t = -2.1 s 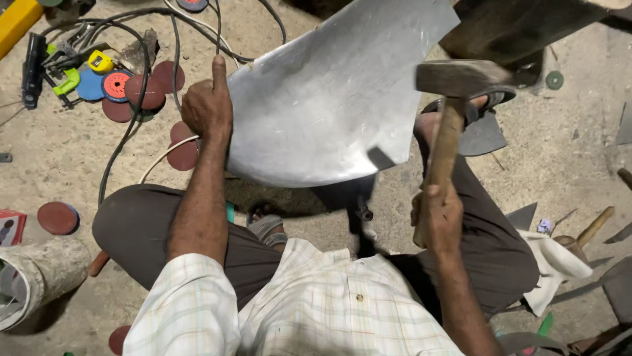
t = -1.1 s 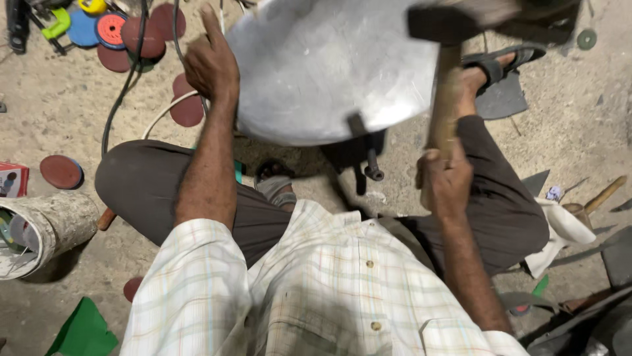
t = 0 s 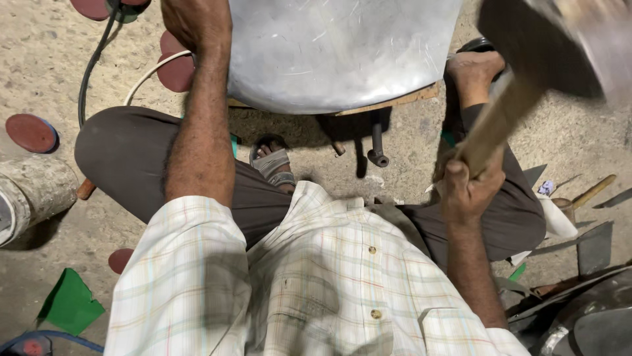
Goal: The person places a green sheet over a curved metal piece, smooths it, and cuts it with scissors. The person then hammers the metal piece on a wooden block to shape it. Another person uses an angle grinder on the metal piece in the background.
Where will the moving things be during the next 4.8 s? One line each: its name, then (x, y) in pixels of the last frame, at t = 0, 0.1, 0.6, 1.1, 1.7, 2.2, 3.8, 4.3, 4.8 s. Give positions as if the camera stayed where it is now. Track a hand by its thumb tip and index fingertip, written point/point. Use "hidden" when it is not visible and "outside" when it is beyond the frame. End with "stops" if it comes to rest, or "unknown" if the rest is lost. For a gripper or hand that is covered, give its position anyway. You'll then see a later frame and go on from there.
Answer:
curved silver metal sheet: (338, 35) (339, 39) (332, 46) (327, 44) (318, 45) (335, 46) (365, 50) (361, 54) (356, 59)
wooden-handled hammer: (518, 94) (488, 125) (477, 128) (470, 109) (438, 67) (458, 67) (435, 86) (429, 102) (431, 89)
left hand: outside/(206, 0) outside/(204, 3) outside/(197, 7) outside/(192, 3) outside/(179, 13) outside/(208, 23) outside/(249, 5) unknown
right hand: (459, 169)/(459, 144) (433, 163)/(425, 162) (440, 170)/(443, 148) (443, 151)/(445, 140) (441, 120)/(443, 127) (440, 134)/(444, 142) (430, 152)/(419, 157) (424, 162)/(422, 158) (435, 152)/(432, 156)

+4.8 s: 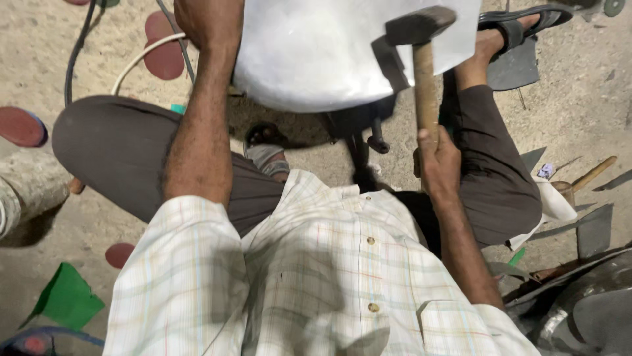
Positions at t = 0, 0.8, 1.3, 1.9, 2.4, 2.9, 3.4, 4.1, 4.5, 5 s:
curved silver metal sheet: (346, 38) (337, 37) (318, 34) (312, 26) (289, 24) (287, 26) (268, 36) (283, 31) (292, 20) (301, 43)
wooden-handled hammer: (424, 67) (532, 111) (519, 99) (462, 60) (443, 53) (469, 57) (482, 64) (432, 35) (412, 59) (436, 49)
left hand: outside outside/(198, 20) outside/(170, 13) outside/(159, 3) outside/(119, 3) outside/(128, 2) outside/(106, 26) outside/(127, 9) outside outside/(158, 19)
right hand: (428, 132)/(427, 137) (466, 157)/(446, 132) (453, 147)/(452, 127) (453, 108)/(455, 104) (437, 103)/(450, 106) (454, 110)/(458, 107) (461, 111)/(461, 93) (432, 100)/(442, 101) (414, 117)/(418, 115) (446, 104)/(447, 106)

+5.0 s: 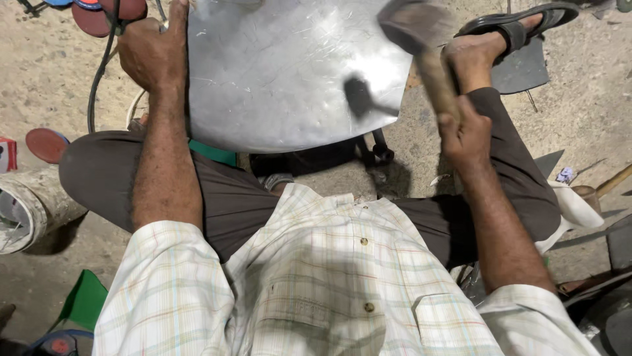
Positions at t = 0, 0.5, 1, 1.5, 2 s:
wooden-handled hammer: (427, 57) (484, 82) (527, 77) (502, 78) (514, 54)
left hand: outside/(164, 46) outside/(153, 41) outside/(150, 31) outside/(167, 42) outside/(160, 43)
right hand: (438, 111)/(444, 113) (466, 125)/(458, 106) (474, 116)/(468, 94) (471, 110)/(456, 86) (485, 97)/(465, 86)

